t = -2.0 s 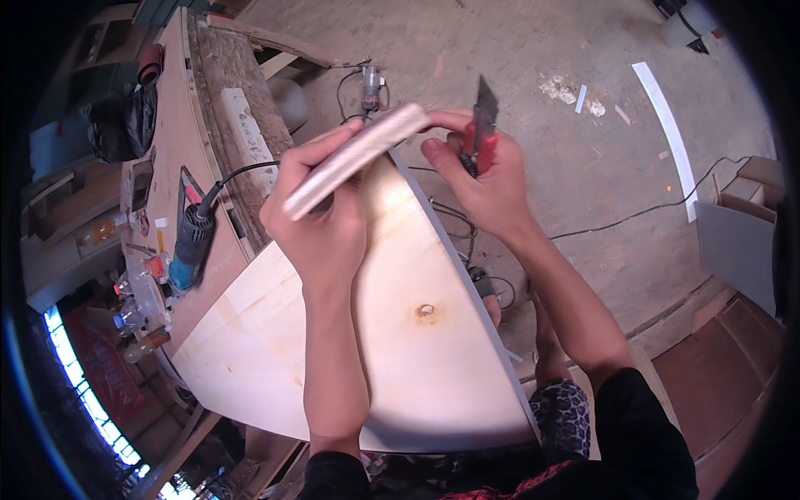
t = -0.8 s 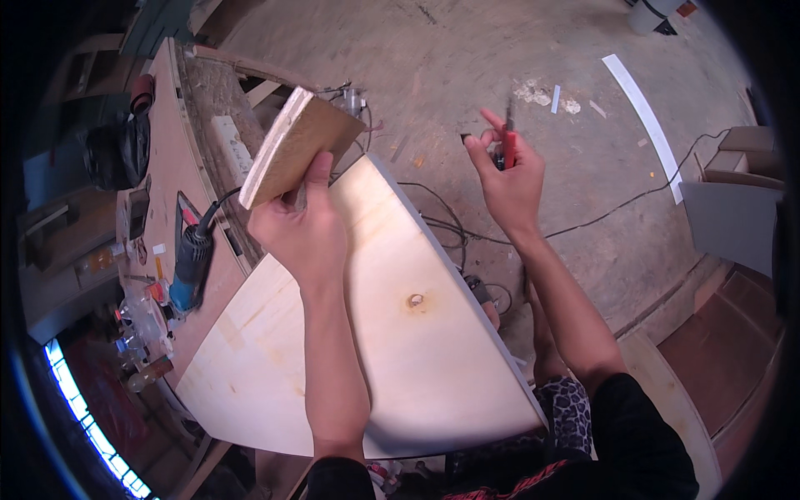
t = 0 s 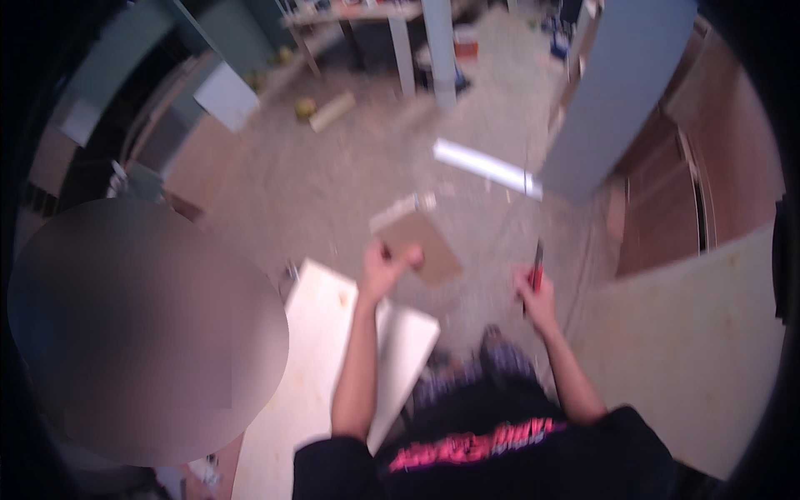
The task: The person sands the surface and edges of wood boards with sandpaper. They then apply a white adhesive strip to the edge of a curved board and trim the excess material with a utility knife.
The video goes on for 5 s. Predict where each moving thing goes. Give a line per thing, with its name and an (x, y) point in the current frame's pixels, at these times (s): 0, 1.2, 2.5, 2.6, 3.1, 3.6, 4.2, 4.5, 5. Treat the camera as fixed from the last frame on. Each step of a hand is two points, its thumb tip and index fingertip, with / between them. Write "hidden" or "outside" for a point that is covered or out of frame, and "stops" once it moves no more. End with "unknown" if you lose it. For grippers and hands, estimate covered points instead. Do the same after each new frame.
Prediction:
small wooden block: (419, 244) (432, 317) (447, 306) (447, 307) (446, 308) (443, 308) (443, 304) (444, 304) (438, 300)
red utility knife: (538, 269) (551, 374) (441, 326) (442, 326) (443, 324) (439, 324) (442, 327) (441, 322) (443, 330)
left hand: (419, 251)/(402, 238) (423, 324)/(439, 314) (440, 336)/(441, 313) (440, 337)/(441, 313) (442, 338)/(443, 314) (436, 333)/(438, 310) (437, 334)/(442, 308) (437, 333)/(441, 310) (430, 332)/(436, 304)
right hand: (517, 277)/(515, 270) (534, 376)/(532, 371) (437, 329)/(439, 324) (437, 329)/(439, 323) (434, 324)/(439, 321) (436, 326)/(440, 323) (433, 327)/(440, 323) (432, 324)/(440, 321) (437, 332)/(439, 329)

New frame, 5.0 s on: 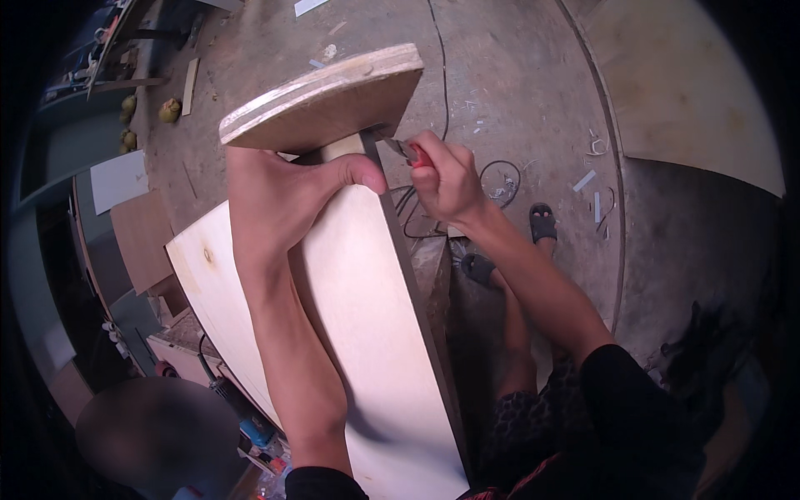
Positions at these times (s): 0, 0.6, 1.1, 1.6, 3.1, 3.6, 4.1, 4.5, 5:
small wooden block: (325, 100) (332, 99) (212, 357) (382, 491) outside (326, 474) stops
red utility knife: (415, 154) (482, 159) (428, 109) (490, 119) (284, 444) stops
long pale plywood board: (354, 362) (354, 362) (354, 362) (354, 362) (354, 362) (427, 422) (416, 431) (413, 417) (423, 425)
left hand: (374, 179)/(333, 111) (369, 157)/(323, 102) (209, 385)/(185, 336) (378, 493)/(373, 485) outside (348, 478)/(350, 471) (471, 490)/(467, 474) (472, 478)/(473, 462) (475, 491)/(486, 471)
right hand: (403, 167)/(413, 158) (465, 172)/(467, 166) (391, 113)/(386, 103) (466, 129)/(471, 108) (317, 461)/(298, 454) (363, 439)/(350, 426) (338, 464)/(326, 457) (336, 448)/(328, 436) (344, 459)/(335, 448)

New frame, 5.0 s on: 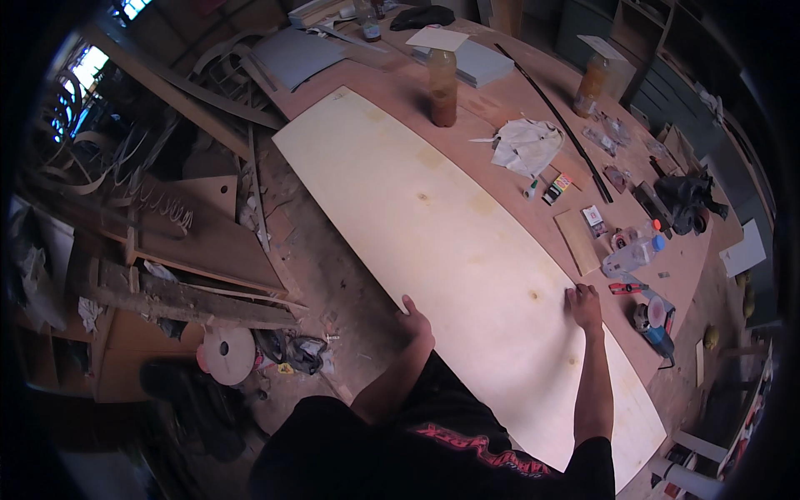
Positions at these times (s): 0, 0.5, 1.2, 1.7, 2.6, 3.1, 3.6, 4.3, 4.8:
long pale plywood board: (469, 269) (474, 270) (473, 263) (452, 264) (547, 234) (595, 275) (580, 345) (572, 322) (575, 351)
left hand: (404, 293)/(403, 307) (405, 298)/(406, 308) (402, 280)/(408, 283) (372, 307)/(394, 298) outside/(430, 438) unknown
right hand: (571, 289)/(578, 286) (565, 263)/(572, 273) (560, 282)/(577, 283) (579, 399)/(601, 390) (557, 499)/(575, 479) (507, 470)/(521, 444) (483, 451)/(493, 430) (502, 434)/(515, 405) (472, 385)/(484, 351)

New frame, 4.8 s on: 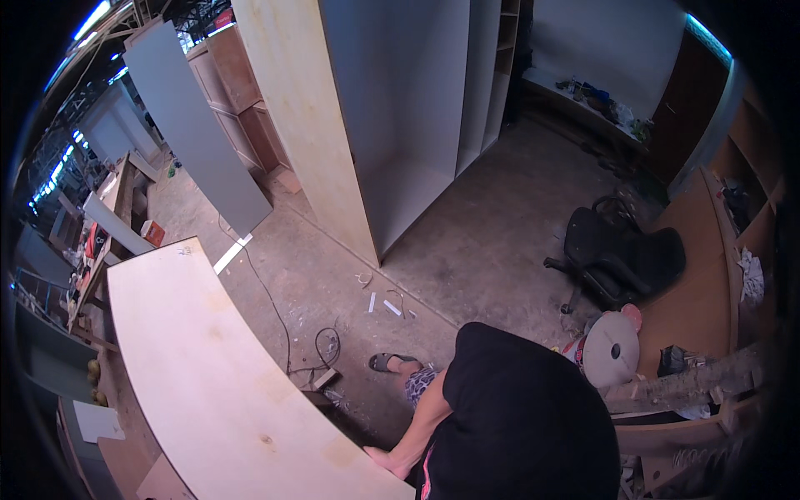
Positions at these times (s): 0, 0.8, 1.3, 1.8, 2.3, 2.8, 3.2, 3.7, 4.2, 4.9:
small wooden block: outside outside outside outside outside outside outside outside outside (252, 463)
red utility knife: (211, 490) (211, 490) (211, 490) (211, 490) (211, 490) (211, 490) (211, 490) (211, 490) (211, 490) (264, 313)
long pale plywood board: (256, 431) (364, 478) (378, 486) outside outside (292, 448) stops
left hand: (229, 499)/(218, 495) (288, 496)/(283, 499) outside outside outside outside outside outside outside (273, 487)/(265, 477)
right hand: (344, 447)/(337, 476) (381, 438)/(374, 460) (378, 453)/(383, 470) (390, 478)/(386, 488) (408, 479)/(405, 496) (368, 393)/(373, 397) (353, 332)/(355, 335) (241, 480)/(235, 482) outside/(228, 498) (285, 316)/(279, 321)

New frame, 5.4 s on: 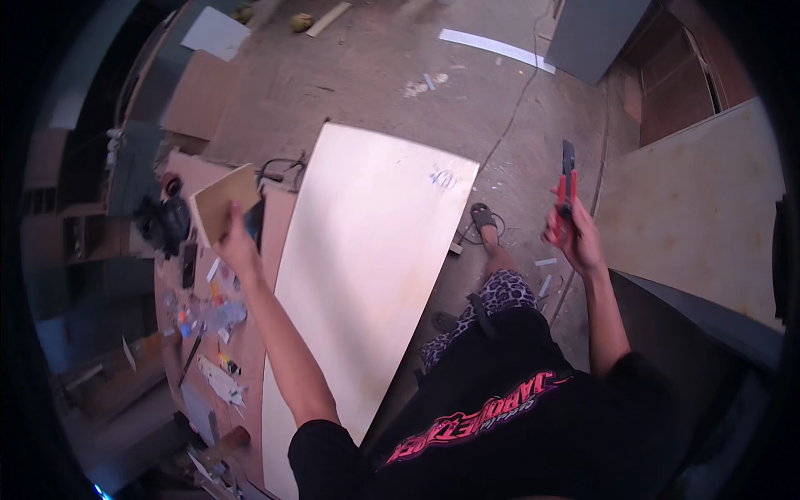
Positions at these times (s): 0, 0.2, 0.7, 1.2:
small wooden block: (225, 204) (266, 136) (312, 129) (317, 123)
red utility knife: (566, 190) (539, 125) (507, 108) (495, 147)
left hand: (235, 206)/(220, 207) (264, 147)/(253, 150) (304, 147)/(292, 154) (319, 142)/(301, 141)
right hand: (574, 200)/(551, 187) (551, 128)/(531, 131) (514, 120)/(501, 128) (482, 188)/(492, 171)

